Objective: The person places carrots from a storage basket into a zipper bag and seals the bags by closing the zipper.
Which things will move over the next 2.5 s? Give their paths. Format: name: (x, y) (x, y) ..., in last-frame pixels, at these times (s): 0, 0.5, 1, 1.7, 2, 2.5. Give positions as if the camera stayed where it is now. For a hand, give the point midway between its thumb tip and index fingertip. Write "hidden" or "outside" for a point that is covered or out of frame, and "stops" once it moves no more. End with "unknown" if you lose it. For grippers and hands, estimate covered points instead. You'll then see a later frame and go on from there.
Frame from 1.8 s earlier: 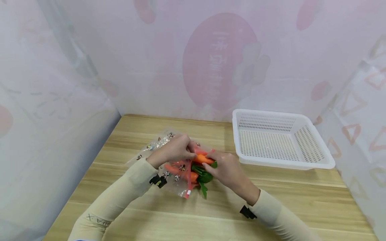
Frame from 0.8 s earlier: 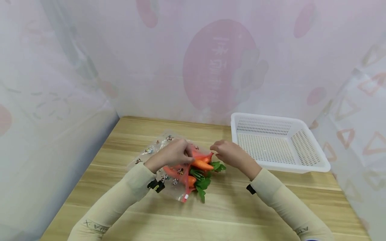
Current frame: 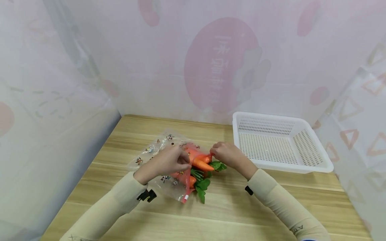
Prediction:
clear zipper bag with red seal: (171, 165) (170, 164) (171, 164) (176, 159) (182, 156) (191, 150)
orange carrot with green leaves: (200, 164) (200, 164) (200, 164) (192, 162) (190, 155) hidden
left hand: (185, 167) (175, 194) (175, 193) (169, 180) (163, 170) (155, 155)
right hand: (208, 154) (208, 154) (208, 155) (209, 153) (212, 150) (220, 144)

